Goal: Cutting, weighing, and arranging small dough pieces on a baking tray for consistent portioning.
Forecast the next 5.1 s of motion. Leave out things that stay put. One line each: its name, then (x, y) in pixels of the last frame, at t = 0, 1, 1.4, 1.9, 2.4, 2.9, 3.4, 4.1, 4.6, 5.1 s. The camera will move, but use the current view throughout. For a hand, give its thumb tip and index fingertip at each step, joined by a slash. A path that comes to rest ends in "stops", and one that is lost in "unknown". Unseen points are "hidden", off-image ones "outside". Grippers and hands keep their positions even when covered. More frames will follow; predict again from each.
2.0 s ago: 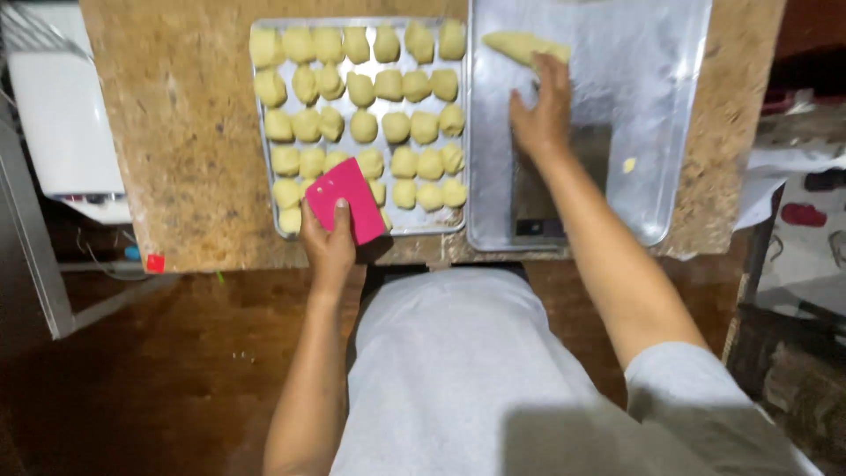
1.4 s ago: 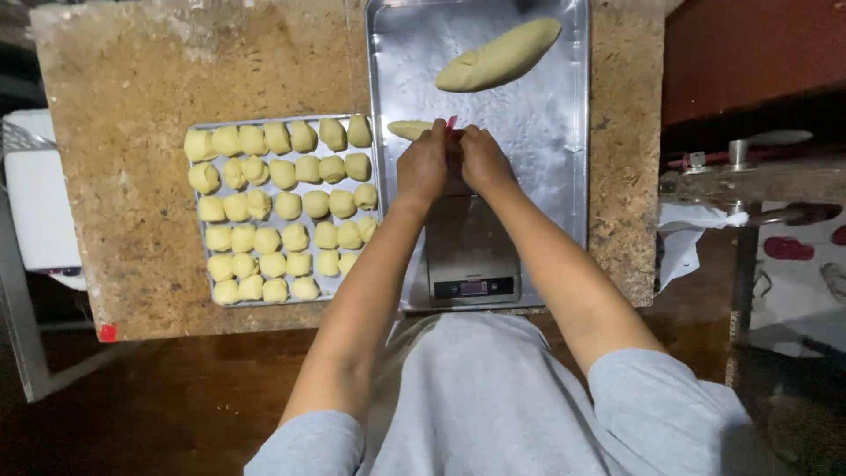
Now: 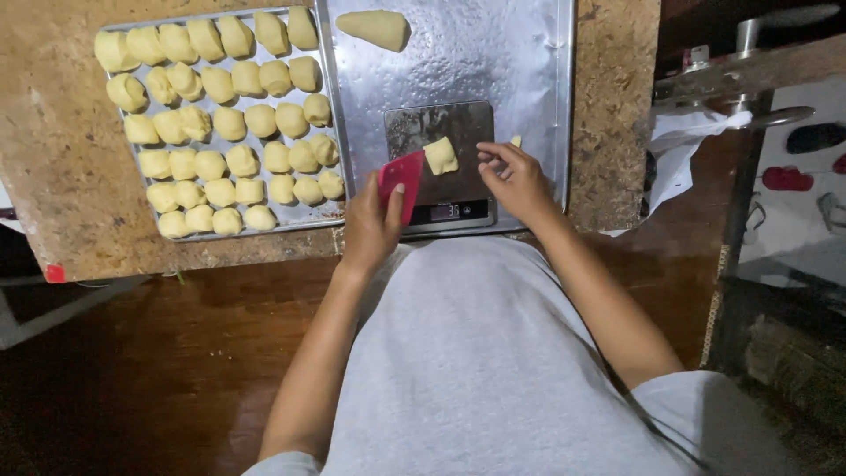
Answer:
pink dough scraper: (402, 184) (383, 11) (367, 48) (344, 99) (342, 172) (359, 164) (361, 143) (357, 158) (349, 160) (355, 156)
small tapered dough log: (374, 28) (347, 2) (367, 24) (387, 47) stops
small dough piece: (440, 156) (440, 156) (440, 156) (440, 156) (440, 156) (440, 156) (440, 156) (434, 149) (428, 136) (422, 136)
tiny dough scrap: (516, 141) (516, 141) (516, 141) (516, 141) (516, 142) (517, 143) (466, 156) hidden hidden hidden
left hand: (408, 186)/(401, 183) (383, 17)/(377, 13) (401, 35)/(400, 44) (340, 98)/(338, 97) (339, 176)/(330, 167) (360, 167)/(356, 162) (361, 143)/(356, 136) (358, 160)/(352, 154) (346, 161)/(341, 151) (352, 156)/(348, 150)
right hand: (482, 168)/(476, 149) (405, 27)/(405, 29) (433, 54)/(434, 52) (432, 159)/(436, 118) (458, 159)/(458, 134) (512, 148)/(505, 132) (467, 161)/(463, 150) (440, 163)/(431, 156) (426, 124)/(414, 114) (417, 156)/(407, 109)

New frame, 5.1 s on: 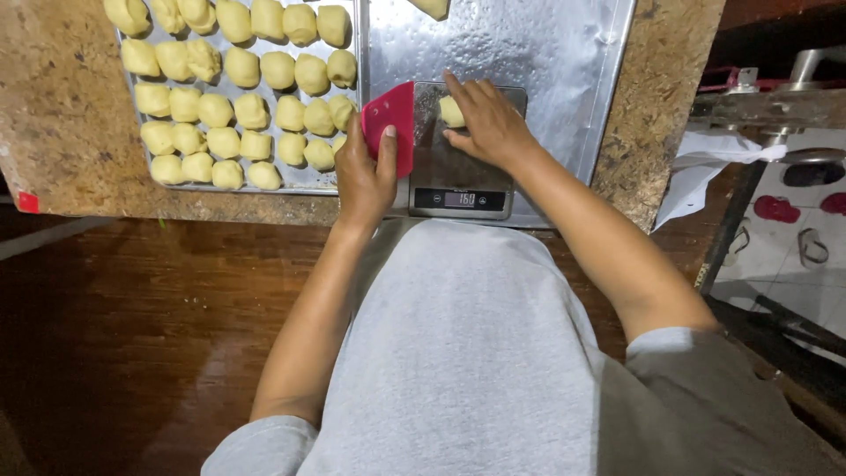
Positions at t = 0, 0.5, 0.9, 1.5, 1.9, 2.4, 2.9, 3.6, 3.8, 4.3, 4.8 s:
pink dough scraper: (390, 128) (391, 132) (388, 138) (382, 144) (383, 143) (382, 141) (379, 143) (375, 148) (365, 158) (216, 184) (145, 205)
small dough piece: (452, 112) (456, 142) (466, 137) (462, 126) (459, 128) (467, 122) (480, 120) (457, 142) (452, 145) (341, 177) (277, 174)
left hand: (388, 128)/(383, 120) (392, 132)/(385, 126) (391, 138)/(384, 133) (382, 144)/(375, 134) (380, 142)/(375, 130) (380, 140)/(375, 123) (381, 143)/(372, 127) (381, 148)/(373, 136) (366, 158)/(358, 145) (215, 184)/(191, 171) (147, 210)/(122, 202)
right hand: (446, 135)/(445, 81) (459, 167)/(452, 137) (471, 163)/(468, 126) (462, 117)/(461, 110) (467, 121)/(461, 95) (479, 122)/(481, 105) (481, 107)/(482, 87) (448, 163)/(449, 131) (449, 164)/(444, 128) (336, 194)/(333, 166) (270, 200)/(264, 175)

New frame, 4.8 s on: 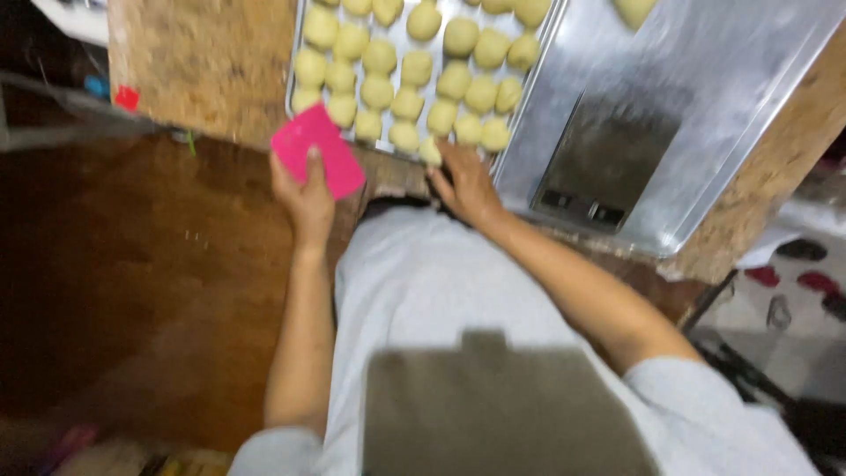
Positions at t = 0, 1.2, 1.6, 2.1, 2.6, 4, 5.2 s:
pink dough scraper: (319, 152) outside (645, 2) (581, 109) (613, 162) (567, 169) (557, 178)
small dough piece: (431, 149) (454, 155) stops
small dough piece: hidden hidden (637, 145) (631, 161) (631, 161) (628, 162) (621, 162)
left hand: (320, 157)/(296, 143) outside (645, 16)/outside (621, 113)/(607, 107) (651, 172)/(632, 168) (596, 173)/(585, 166) (580, 183)/(570, 177)
right hand: (430, 175)/(435, 149) (669, 30)/outside (649, 158)/(653, 121) (699, 162)/(730, 127) (678, 176)/(680, 156) (639, 159)/(635, 151) (629, 183)/(638, 165)

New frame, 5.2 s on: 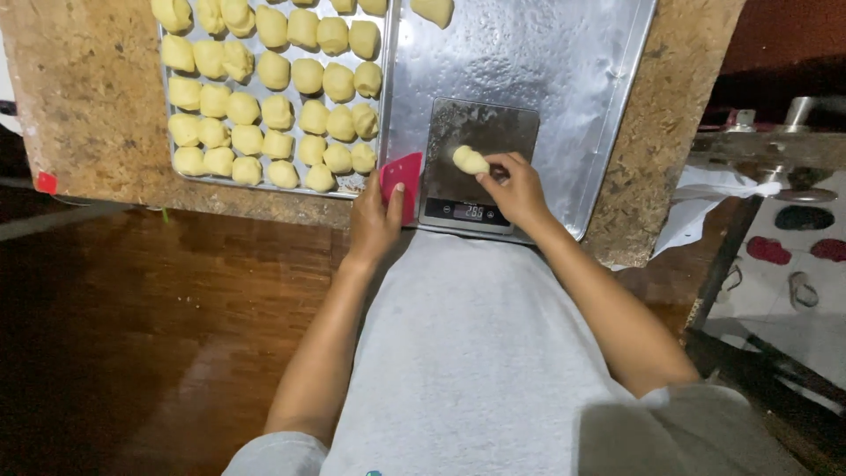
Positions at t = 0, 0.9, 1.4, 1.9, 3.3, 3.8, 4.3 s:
small dough piece: (319, 178) (319, 178) (319, 178) (319, 178) (303, 182) (299, 182) (306, 175)
small dough piece: (469, 160) (483, 166) (476, 188) (468, 199) (332, 187) stops
left hand: (400, 186)/(394, 182) (398, 183)/(393, 180) (398, 191)/(390, 184) (382, 176)/(371, 159) (307, 193)/(295, 183) (321, 195)/(310, 182) (380, 194)/(377, 176)
right hand: (479, 178)/(485, 160) (499, 166)/(486, 153) (475, 203)/(471, 175) (463, 215)/(467, 183) (324, 190)/(333, 177) (300, 220)/(324, 176) (408, 195)/(386, 127)

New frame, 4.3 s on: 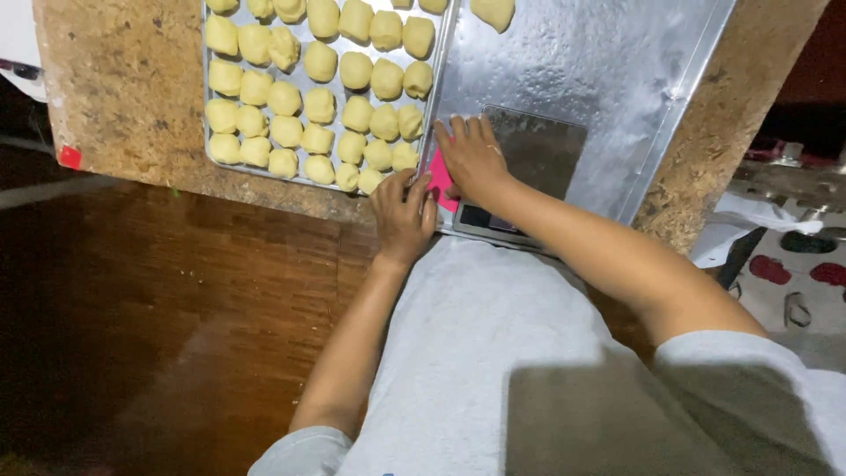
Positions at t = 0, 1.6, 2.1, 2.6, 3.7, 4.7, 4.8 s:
pink dough scraper: (443, 178) (446, 138) (432, 142) (471, 83) (593, 55) (430, 187) (440, 187)
small dough slice: hidden hidden hidden hidden (608, 104) (527, 170) (527, 170)
left hand: (428, 195)/(428, 176) (451, 143)/(439, 136) (438, 145)/(426, 143) (477, 91)/(462, 90) (578, 56)/(584, 47) (428, 192)/(426, 195) (439, 194)/(436, 197)
right hand: (452, 196)/(439, 125) (511, 133)/(514, 92) unknown

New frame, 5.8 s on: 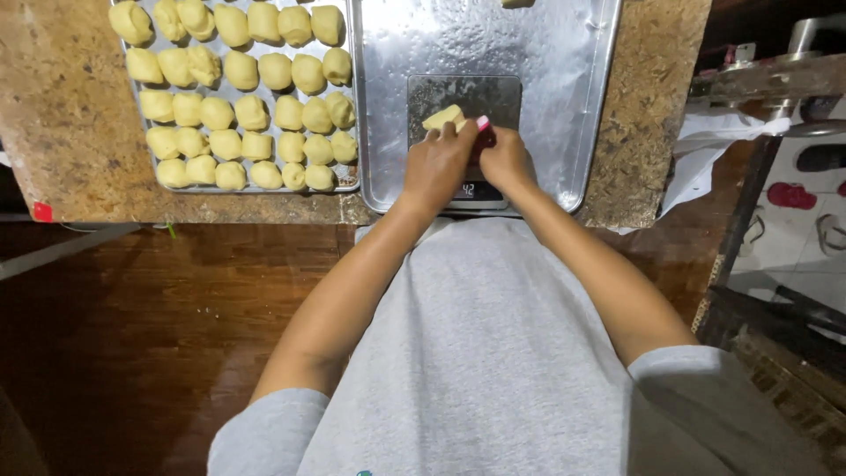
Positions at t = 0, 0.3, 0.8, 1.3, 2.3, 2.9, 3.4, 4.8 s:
pink dough scraper: (481, 131) (454, 118) (349, 153) (386, 127) (365, 171) (372, 167) (366, 172) (391, 190)
small tapered dough log: (443, 119) (443, 119) (443, 119) (439, 121) (463, 139) (461, 140) (481, 124) (473, 119)
left hand: (463, 144)/(471, 133) (454, 125)/(450, 110) (351, 159)/(346, 148) (386, 134)/(382, 134) (368, 174)/(362, 178) (374, 172)/(369, 174) (369, 175)/(364, 174) (393, 191)/(386, 186)
right hand: (474, 146)/(472, 145) (489, 136)/(491, 125) outside (452, 138)/(450, 108) (476, 134)/(472, 108) (458, 168)/(456, 135) (484, 122)/(486, 102) (466, 162)/(470, 100)

